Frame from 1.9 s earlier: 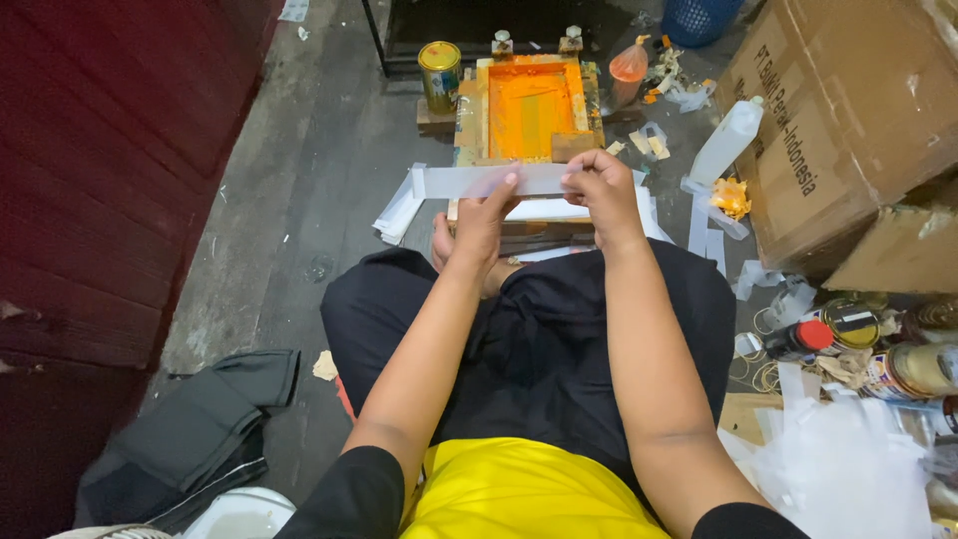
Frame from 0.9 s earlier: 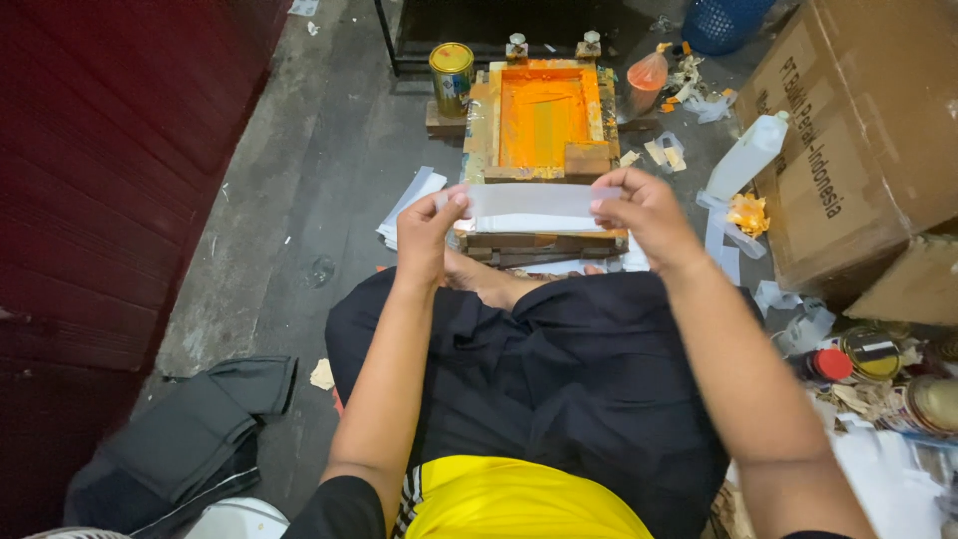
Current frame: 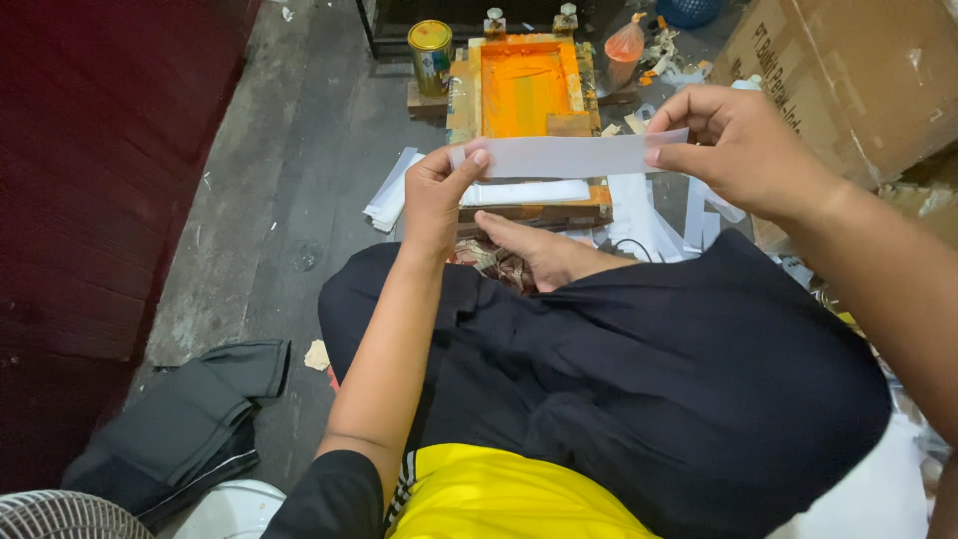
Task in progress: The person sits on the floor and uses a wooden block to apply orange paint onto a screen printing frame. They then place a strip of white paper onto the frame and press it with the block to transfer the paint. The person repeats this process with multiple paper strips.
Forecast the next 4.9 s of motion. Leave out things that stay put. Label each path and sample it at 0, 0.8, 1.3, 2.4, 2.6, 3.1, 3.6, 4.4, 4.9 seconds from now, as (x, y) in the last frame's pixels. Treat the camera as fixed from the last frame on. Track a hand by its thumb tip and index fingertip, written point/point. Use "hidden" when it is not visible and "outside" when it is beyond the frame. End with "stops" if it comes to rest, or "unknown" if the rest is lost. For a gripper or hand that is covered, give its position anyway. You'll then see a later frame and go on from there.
translucent white paper strip: (566, 156) (550, 157) (525, 135) (536, 137) (533, 134) (537, 127) (556, 147) (540, 135) (546, 133)
left hand: (485, 153)/(488, 161) (474, 154)/(477, 161) (461, 139)/(459, 133) (477, 137)/(472, 131) (470, 136)/(466, 132) (470, 131)/(466, 128) (498, 146)/(492, 139) (485, 151)/(481, 147) (483, 149)/(485, 137)
right hand: (646, 154)/(650, 142) (627, 158)/(636, 152) (597, 124)/(598, 112) (590, 131)/(594, 121) (590, 125)/(594, 113) (594, 115)/(577, 105) (553, 144)/(548, 139) (599, 133)/(599, 130) (600, 135)/(607, 126)

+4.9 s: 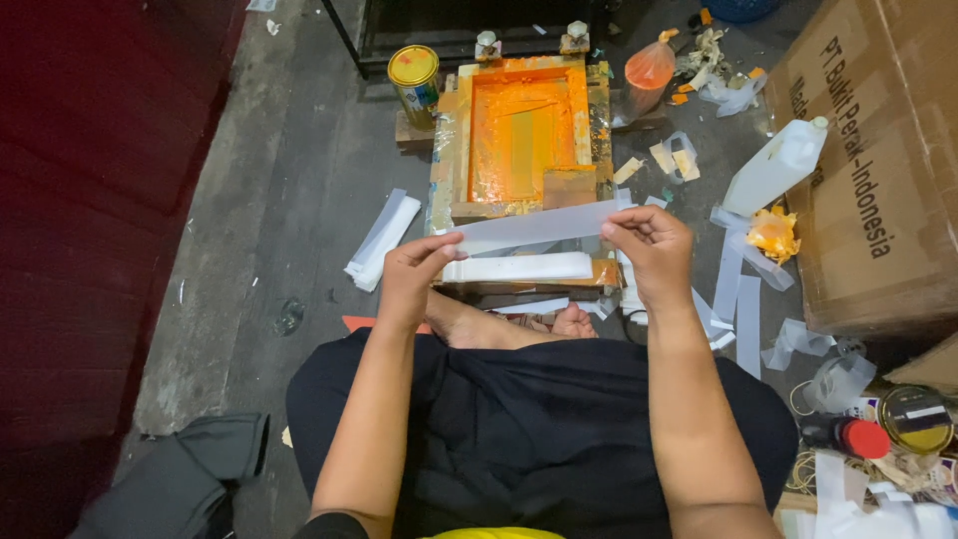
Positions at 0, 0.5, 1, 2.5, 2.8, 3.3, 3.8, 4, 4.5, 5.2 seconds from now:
translucent white paper strip: (533, 226) (526, 231) (517, 235) (540, 233) (538, 236) (528, 240) (501, 250) (480, 263) (397, 275) (358, 223)
left hand: (453, 252)/(457, 234) (453, 247)/(432, 237) (482, 252)/(472, 219) (455, 241)/(448, 231) (453, 247)/(446, 239) (440, 254)/(434, 246) (420, 262)/(414, 253) (406, 276)/(400, 265) (347, 276)/(340, 267) (344, 269)/(342, 262)
right hand: (603, 226)/(613, 214) (599, 228)/(613, 209) (599, 230)/(607, 223) (627, 225)/(635, 218) (622, 227)/(629, 220) (608, 230)/(615, 224) (580, 242)/(588, 233) (554, 253)/(560, 242) (453, 276)/(454, 270) (380, 185)/(371, 183)

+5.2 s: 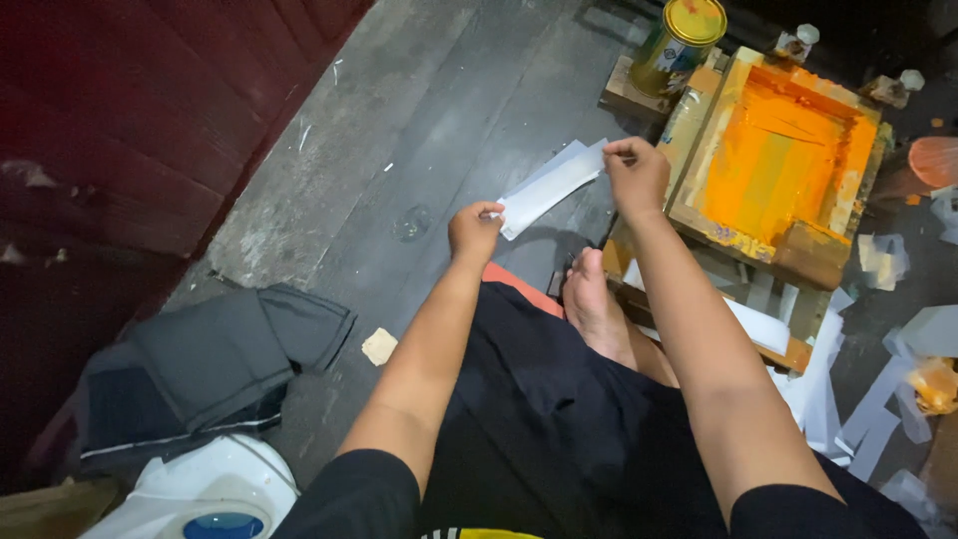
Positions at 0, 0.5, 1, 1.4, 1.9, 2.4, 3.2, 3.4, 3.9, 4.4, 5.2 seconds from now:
stack of white paper strips: (549, 189) (538, 191) (535, 200) (535, 200) (540, 206) (543, 205) (547, 207) (548, 207) (551, 204) (577, 208) (619, 250)
left hand: (501, 220)/(502, 211) (509, 221)/(508, 208) (526, 231)/(501, 212) (532, 233)/(499, 185) (533, 235)/(512, 208) (526, 231)/(521, 199) (528, 232)/(523, 209) (529, 233)/(524, 208) (543, 233)/(529, 195) (569, 232)/(559, 191) (678, 325)/(693, 291)
right hand: (611, 157)/(605, 151) (582, 163)/(582, 152) (577, 199)/(555, 156) (575, 203)/(554, 169) (574, 198)/(558, 171) (569, 203)/(551, 174) (566, 213)/(553, 184) (567, 214)/(555, 185) (578, 204)/(561, 173) (708, 289)/(709, 252) (781, 368)/(789, 332)

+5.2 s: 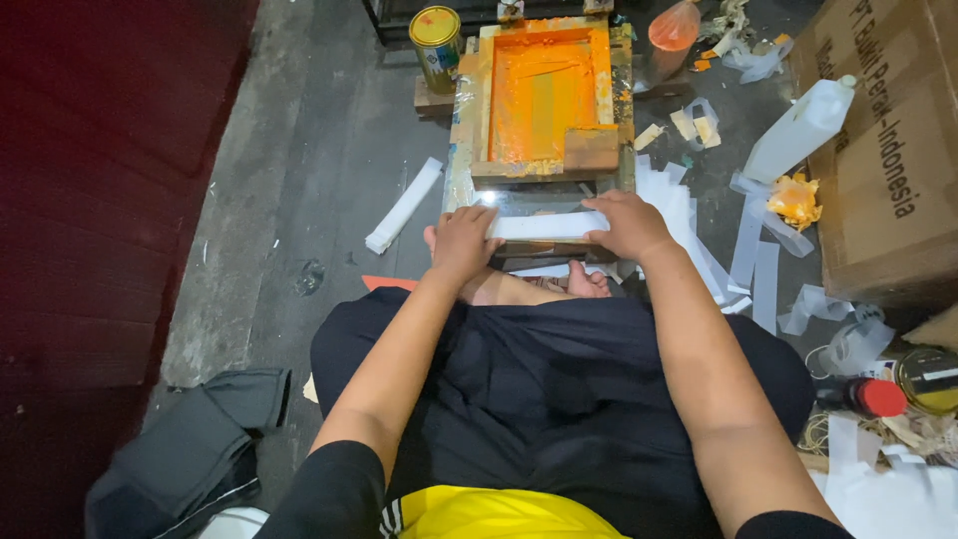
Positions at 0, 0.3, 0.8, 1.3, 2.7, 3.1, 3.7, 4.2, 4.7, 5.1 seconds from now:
translucent white paper strip: hidden hidden (547, 214) (553, 180) (567, 166) (574, 164) (573, 168) (582, 176) (553, 172) (559, 182)
left hand: (499, 241)/(496, 211) (493, 243)/(494, 218) (494, 234)/(492, 206) (493, 198)/(489, 169) (538, 157)/(526, 142) (494, 164)/(482, 152) (494, 175)/(481, 158) (506, 193)/(487, 166) (477, 189)/(469, 174) (478, 199)/(477, 190)
right hand: (589, 235)/(584, 206) (590, 236)/(586, 212) (596, 227)/(591, 200) (608, 198)/(612, 158) (632, 165)/(633, 151) (642, 159)/(643, 146) (638, 159)/(630, 144) (603, 172)/(600, 157) (640, 162)/(642, 147) (641, 163)/(641, 159)

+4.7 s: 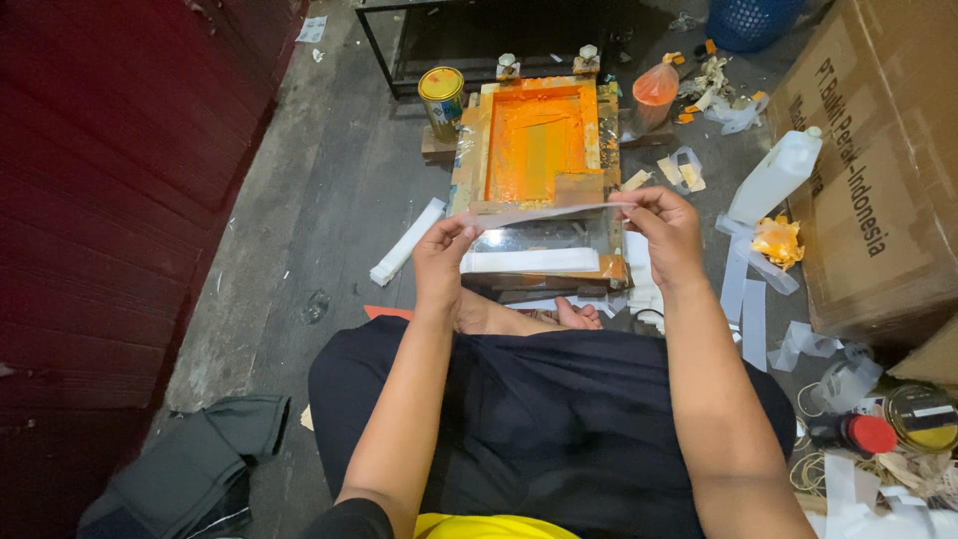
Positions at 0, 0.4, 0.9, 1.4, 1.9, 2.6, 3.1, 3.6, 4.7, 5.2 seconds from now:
translucent white paper strip: (545, 214) (550, 224) (549, 214) (552, 208) (532, 224) (522, 244) (528, 237) (551, 227) (567, 267) (496, 249)
left hand: (475, 229)/(468, 216) (476, 238)/(475, 229) (479, 230)/(476, 221) (478, 232)/(460, 206) (523, 239)/(523, 226) (567, 249)/(561, 236) (541, 239)/(540, 226) (496, 228)/(496, 217) (492, 258)/(487, 248) (424, 261)/(420, 251)
right hand: (624, 206)/(625, 194) (625, 208)/(625, 204) (615, 213)/(631, 174) (620, 209)/(631, 183) (603, 217)/(611, 194) (568, 251)/(571, 225) (594, 237)/(598, 211) (621, 226)/(623, 202) (505, 271)/(509, 255) (533, 245)/(540, 225)

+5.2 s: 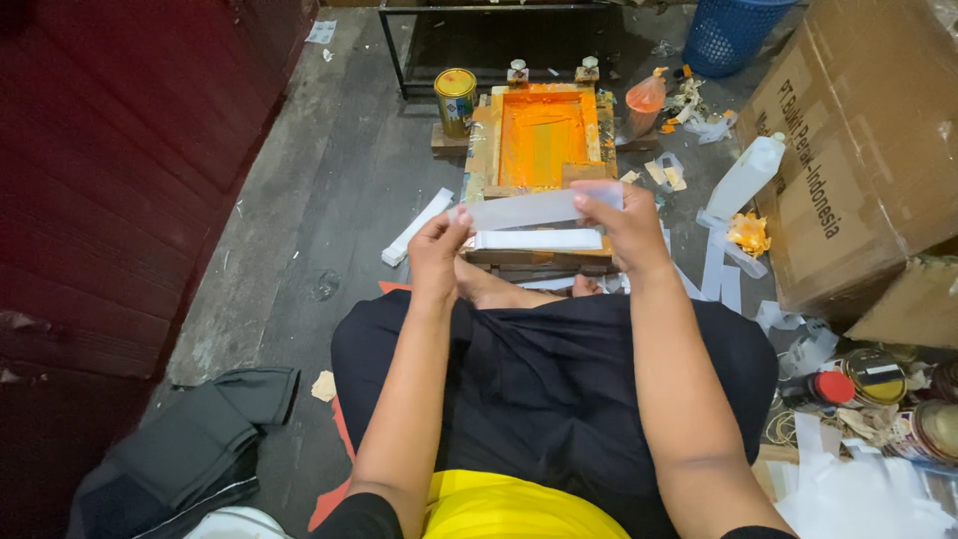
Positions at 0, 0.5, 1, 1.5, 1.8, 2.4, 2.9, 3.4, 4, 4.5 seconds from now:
translucent white paper strip: (536, 207) (533, 210) (547, 191) (553, 189) (551, 194) (571, 194) (544, 188) (525, 213) (528, 189) (531, 154)
wooden screen printing frame with orange paint: (543, 139) (543, 139) (543, 139) (543, 139) (543, 139) (543, 139) (543, 139) (546, 139) (545, 96) (546, 86)
wooden block squeegee: (584, 174) (584, 174) (584, 174) (584, 174) (584, 174) (584, 174) (584, 174) (580, 176) (581, 92) (584, 71)
left hand: (469, 217)/(463, 210) (465, 221)/(455, 208) (486, 194)/(482, 184) (499, 188)/(497, 180) (500, 197)/(498, 189) (521, 239)/(530, 215) (521, 240)/(535, 212) (511, 248)/(529, 228) (523, 205)/(520, 184) (540, 186)/(528, 179)
right hand: (572, 200)/(576, 186) (600, 200)/(598, 181) (622, 187)/(625, 176) (614, 190)/(615, 180) (615, 192)/(616, 183) (612, 166)/(629, 148) (570, 142)/(575, 112) (571, 199)/(569, 164) (577, 117)/(577, 89) (582, 98)/(583, 63)

